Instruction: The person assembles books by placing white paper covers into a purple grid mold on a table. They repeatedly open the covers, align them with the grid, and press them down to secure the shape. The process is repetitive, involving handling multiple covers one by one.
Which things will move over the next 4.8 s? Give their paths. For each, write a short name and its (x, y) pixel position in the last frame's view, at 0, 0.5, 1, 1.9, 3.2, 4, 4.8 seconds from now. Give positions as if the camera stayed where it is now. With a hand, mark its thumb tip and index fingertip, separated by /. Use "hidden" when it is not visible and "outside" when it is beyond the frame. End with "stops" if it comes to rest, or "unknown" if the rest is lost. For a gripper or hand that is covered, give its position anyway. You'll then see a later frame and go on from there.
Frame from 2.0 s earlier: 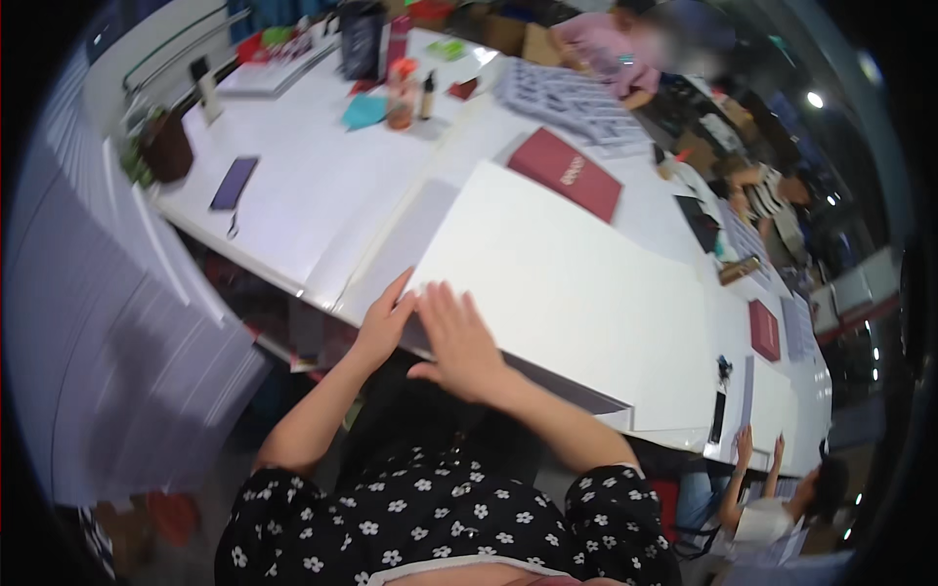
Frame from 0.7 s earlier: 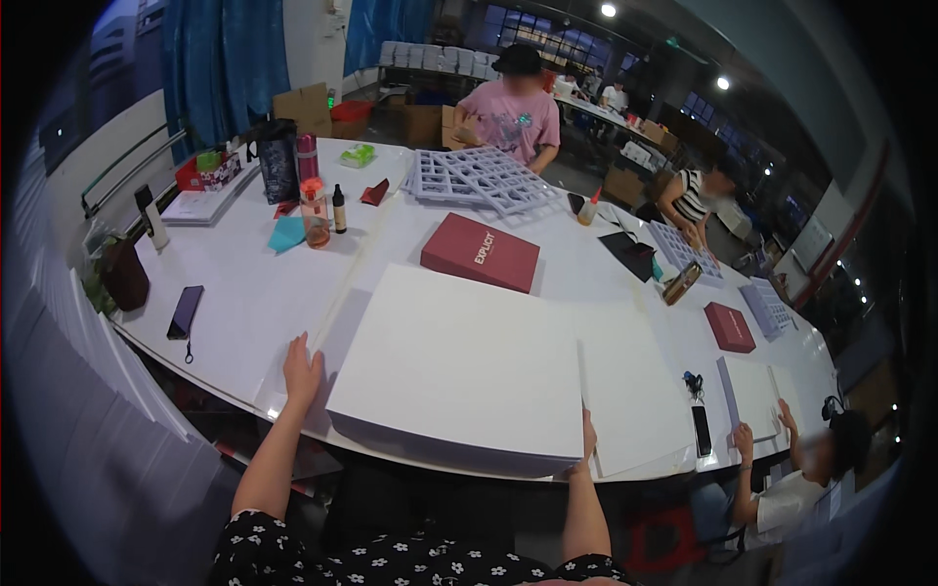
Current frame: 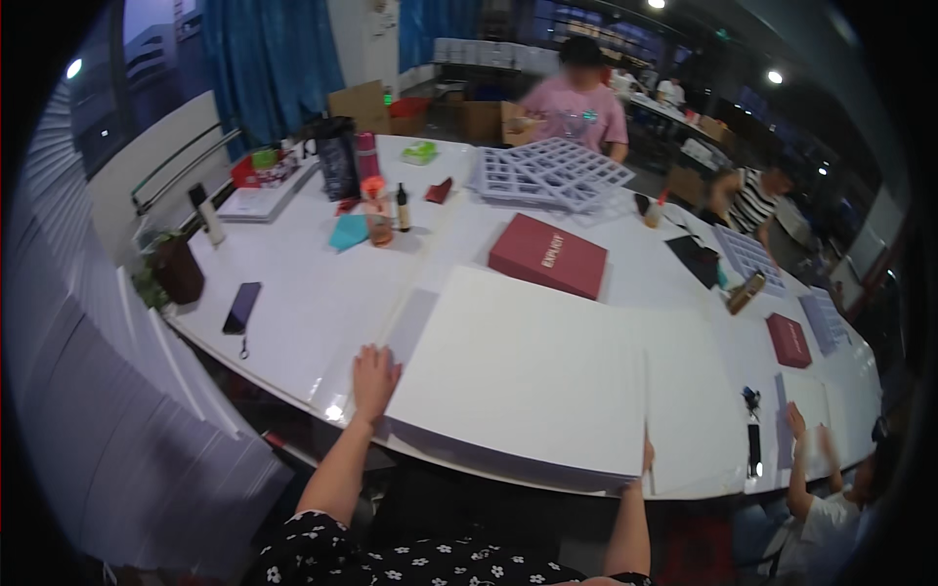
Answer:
purple grid frame: (569, 170) (569, 170) (569, 170) (569, 170) (526, 224) (526, 378) (536, 359)
right hand: (626, 431)/(632, 421) (632, 430)/(634, 424) (631, 434)/(633, 429) (690, 346)/(698, 333) (569, 239)/(561, 227) (568, 417)/(557, 408) (559, 413)/(556, 386)

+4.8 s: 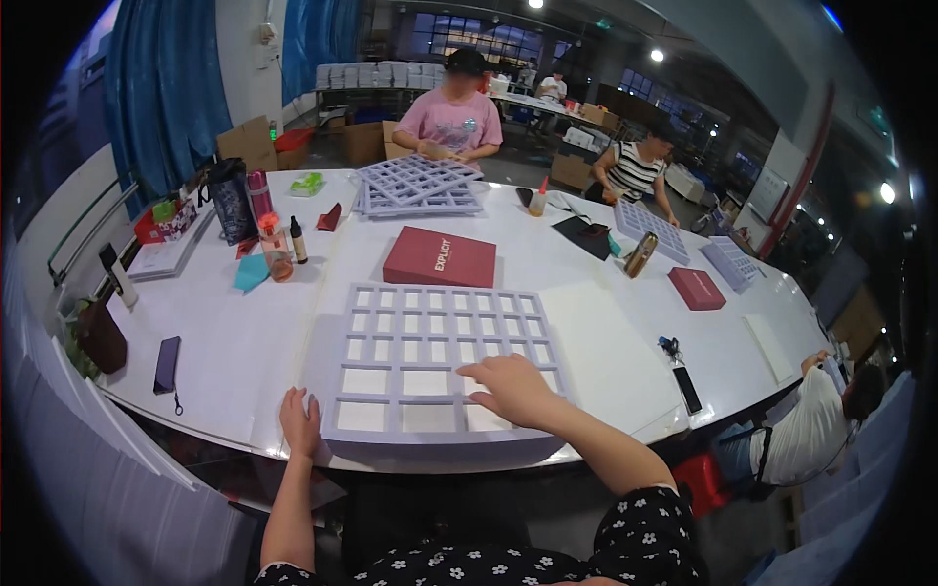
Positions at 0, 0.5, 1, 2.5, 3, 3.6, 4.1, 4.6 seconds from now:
right hand: (475, 396)/(465, 372) (644, 361)/(672, 343) (600, 364)/(605, 354) (578, 401)/(579, 390) stops

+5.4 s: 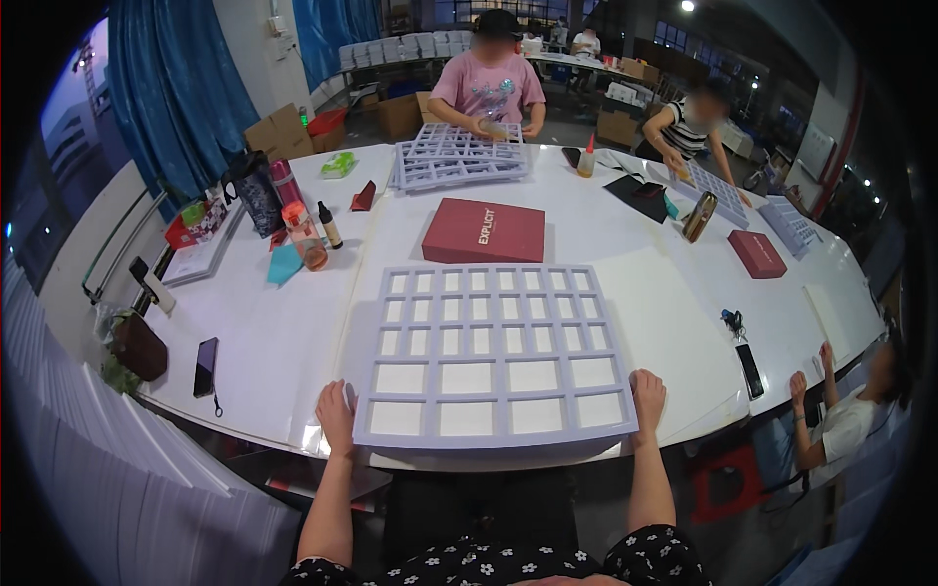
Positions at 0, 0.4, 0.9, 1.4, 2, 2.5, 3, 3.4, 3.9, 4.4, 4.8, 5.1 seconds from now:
white paper cover sheet: (663, 330) (663, 330) (663, 330) (663, 330) (663, 330) (663, 330) (663, 330) (667, 340) (673, 338) (671, 344) (642, 264) (496, 301)
left hand: (356, 400)/(340, 381) (355, 396)/(340, 379) (333, 428)/(330, 407) (364, 433)/(347, 408) (367, 437)/(348, 409) (379, 438)/(364, 420) (323, 434)/(310, 409) (291, 434)/(287, 410) (269, 437)/(275, 412) (276, 419)/(285, 394) (304, 400)/(328, 383) (285, 365)/(332, 354)
right hand: (632, 386)/(640, 372) (632, 384)/(639, 372) (638, 421)/(643, 404) (618, 432)/(631, 413) (607, 439)/(629, 417) (606, 444)/(625, 424) (650, 436)/(673, 420) (650, 436)/(652, 437) (700, 425)/(704, 428) (687, 443)/(681, 439) (697, 376)/(691, 368) (652, 391)/(645, 370)

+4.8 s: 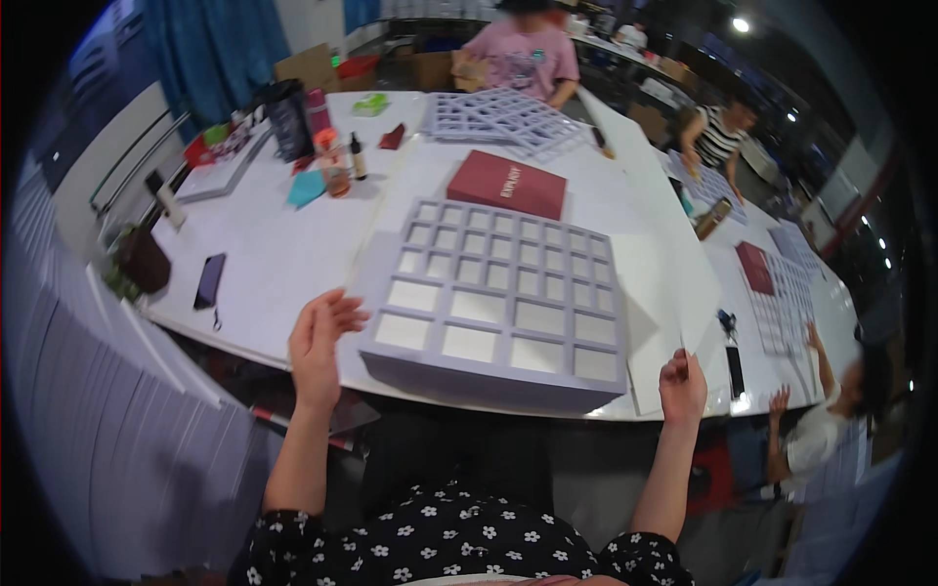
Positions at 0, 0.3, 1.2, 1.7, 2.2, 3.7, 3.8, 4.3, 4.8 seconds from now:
white paper cover sheet: (652, 242) (513, 243) (538, 274) (533, 280) (524, 282) (495, 297) (493, 298) (470, 302) (466, 305)
left hand: (320, 304)/(344, 293) (306, 267)/(354, 265) (371, 309)/(369, 285) (373, 311)/(368, 286) (378, 317)/(374, 296) (377, 326)/(371, 293) (375, 325)/(370, 293) (370, 328)/(374, 301) (374, 330)/(377, 302)
right hand: (689, 355)/(684, 346) (649, 353)/(646, 333) (619, 377)/(625, 351) (615, 377)/(623, 355) (556, 411)/(585, 370) (493, 406)/(499, 366) (494, 405)/(499, 366) (498, 402)/(500, 365) (502, 403)/(502, 366)

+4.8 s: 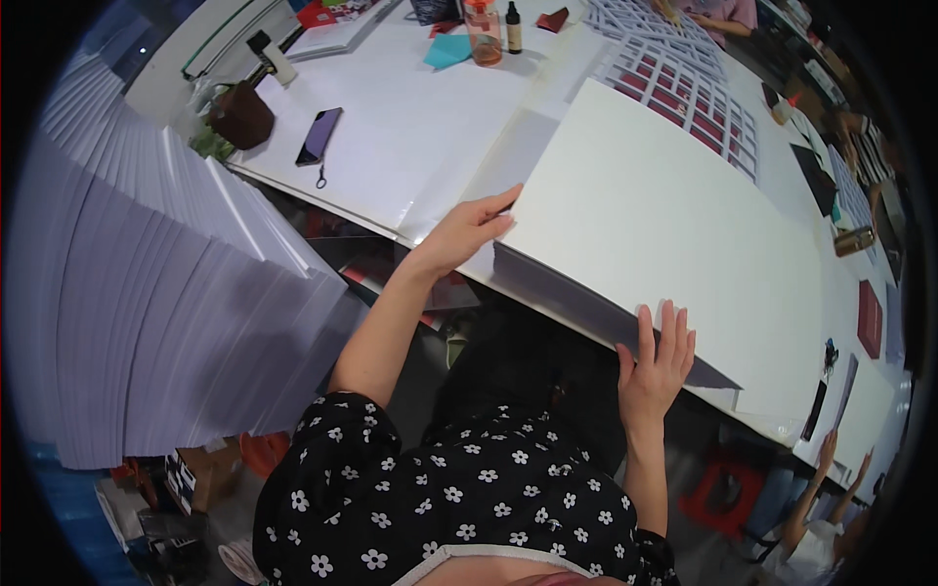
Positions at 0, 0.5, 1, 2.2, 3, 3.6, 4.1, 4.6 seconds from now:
white paper cover sheet: (638, 227) (639, 231) (667, 238) (660, 239) (656, 231) (656, 229) (639, 222) (640, 226)
left hand: (510, 219)/(519, 188) (506, 220)/(511, 187) (488, 216)/(497, 181) (519, 160)/(523, 142) (522, 168)/(527, 143) (533, 174)/(540, 144) (557, 149)/(543, 118) (577, 115)/(577, 96)
right hand: (625, 344)/(644, 307) (624, 343)/(641, 306) (665, 358)/(713, 340) (744, 301)/(747, 297) (749, 252)/(751, 260) (759, 222)/(760, 228) (764, 215)/(767, 223) (766, 216)/(769, 220)

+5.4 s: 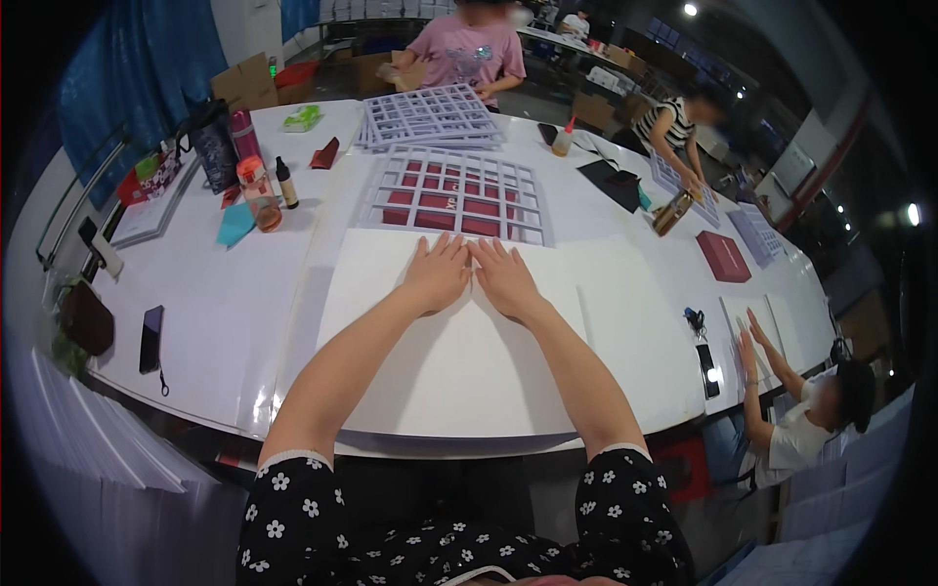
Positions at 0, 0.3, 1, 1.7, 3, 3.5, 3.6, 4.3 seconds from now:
white paper cover sheet: (457, 337) (457, 337) (457, 337) (457, 337) (457, 337) (446, 324) (449, 325) (579, 267)
left hand: (467, 273)/(464, 246) (459, 266)/(438, 235) (373, 384)/(334, 342) (396, 450)/(373, 418) (312, 357)/(291, 338) (303, 351)/(292, 337) (300, 357)/(289, 339) (373, 335)/(350, 309)
right hand: (486, 270)/(483, 243) (519, 267)/(542, 246) (582, 373)/(596, 335) (418, 485)/(432, 425) (393, 454)/(360, 396) (398, 431)/(376, 408) (403, 432)/(380, 415) (627, 434)/(656, 400)

